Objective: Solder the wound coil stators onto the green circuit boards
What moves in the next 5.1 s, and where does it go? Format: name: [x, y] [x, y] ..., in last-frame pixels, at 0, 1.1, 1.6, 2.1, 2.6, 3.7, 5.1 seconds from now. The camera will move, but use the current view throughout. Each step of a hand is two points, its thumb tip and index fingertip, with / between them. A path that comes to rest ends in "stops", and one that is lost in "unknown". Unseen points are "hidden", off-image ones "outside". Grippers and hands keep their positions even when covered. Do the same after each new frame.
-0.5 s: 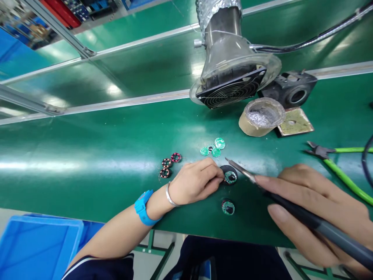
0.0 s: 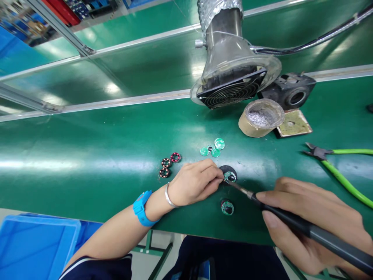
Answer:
soldering iron: [297, 224] [301, 217] [256, 193] [259, 196] [262, 197] [295, 208] [296, 209]
right hand: [268, 205]/[257, 199] [273, 204]/[262, 195] [238, 179]/[226, 173] [238, 180]/[228, 176] [243, 182]/[230, 175] [267, 196]/[257, 192] [267, 198]/[255, 195]

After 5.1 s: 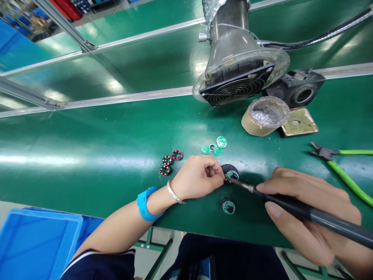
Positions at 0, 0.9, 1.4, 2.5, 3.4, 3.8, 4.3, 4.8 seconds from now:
soldering iron: [302, 211] [312, 197] [275, 192] [261, 194] [299, 213] [298, 213] [319, 194] [259, 192]
left hand: [220, 179]/[221, 182] [220, 177]/[220, 180] [234, 187]/[234, 174] [218, 182]/[221, 184] stops
right hand: [271, 198]/[258, 195] [279, 181]/[289, 159] [244, 177]/[243, 171] [242, 184]/[230, 179] [271, 202]/[257, 194] [271, 202]/[257, 194] [280, 172]/[281, 158] [238, 185]/[233, 177]

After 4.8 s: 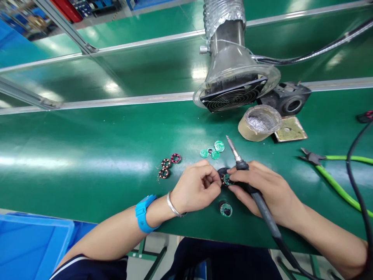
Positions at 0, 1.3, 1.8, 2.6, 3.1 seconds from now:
soldering iron: [255, 194] [253, 196] [255, 195] [258, 190] [263, 181]
green circuit board with coil stator: [227, 179] [226, 183] [223, 188] [211, 196] [163, 79]
green circuit board with coil stator: [226, 209] [226, 209] [226, 209] [212, 198] [163, 81]
left hand: [215, 186]/[218, 188] [222, 185]/[228, 183] [224, 197]/[220, 192] [213, 206]/[217, 191] [172, 76]/[169, 73]
right hand: [235, 188]/[230, 180] [233, 186]/[228, 178] [244, 189]/[232, 180] [249, 183]/[240, 175] [248, 171]/[241, 165]

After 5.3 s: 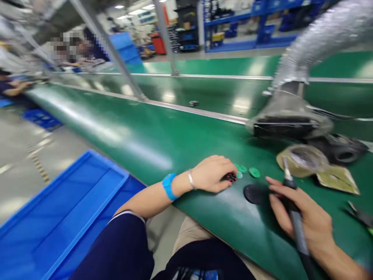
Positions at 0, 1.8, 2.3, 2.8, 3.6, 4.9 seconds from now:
soldering iron: [295, 213] [300, 215] [289, 200] [292, 205] [298, 211] [290, 208]
red wound coil stator: [231, 177] [259, 193] [259, 193] [259, 193] [261, 197] [260, 193]
right hand: [273, 201]/[273, 192] [275, 198]/[270, 184] [278, 197]/[274, 179] [282, 199]/[277, 184] [277, 201]/[276, 188] [267, 196]/[269, 184]

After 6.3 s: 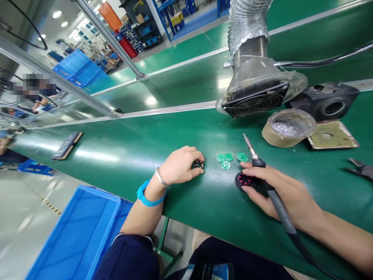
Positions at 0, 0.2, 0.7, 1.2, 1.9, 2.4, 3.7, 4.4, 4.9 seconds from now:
soldering iron: [270, 191] [271, 192] [274, 193] [288, 209] [284, 190] [276, 191] [276, 200] [303, 209] [301, 207]
copper wound coil stator: [198, 164] [206, 167] hidden hidden [206, 160] stops
round green circuit board: [226, 165] [226, 165] [227, 164] [248, 179] [254, 177] [248, 178] [244, 173] [246, 176] [246, 176]
left hand: [202, 170]/[204, 163] [205, 171]/[211, 163] [228, 167]/[225, 165] [243, 177]/[241, 177] [240, 182]/[247, 185] [230, 176]/[238, 173] [235, 179]/[237, 180] stops
right hand: [249, 186]/[244, 173] [249, 187]/[244, 174] [255, 185]/[249, 172] [256, 188]/[255, 182] [258, 183]/[254, 170] [253, 184]/[247, 170] [262, 188]/[247, 179] [279, 200]/[264, 188] [279, 198]/[266, 188]

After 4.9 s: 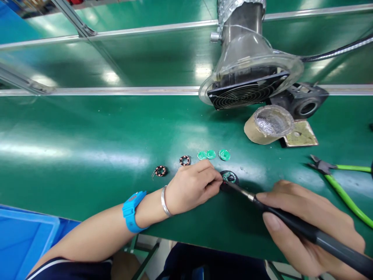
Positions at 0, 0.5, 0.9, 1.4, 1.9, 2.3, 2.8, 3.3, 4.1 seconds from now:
soldering iron: [297, 225] [301, 218] [305, 228] [298, 225] [304, 222] [262, 197] [261, 202] [259, 204] [250, 196]
left hand: [219, 179]/[220, 181] [219, 181]/[220, 182] [219, 181]/[220, 182] [220, 180]/[220, 181] [220, 181]/[221, 181] [219, 181]/[220, 182] [228, 186]/[222, 187] [218, 185]/[219, 185] unknown
right hand: [269, 209]/[258, 201] [272, 204]/[264, 191] [274, 208]/[267, 204] [265, 204]/[261, 201] [273, 204]/[265, 196] [241, 180]/[230, 175] [239, 184]/[231, 178] [239, 185]/[227, 180] [239, 184]/[224, 173]

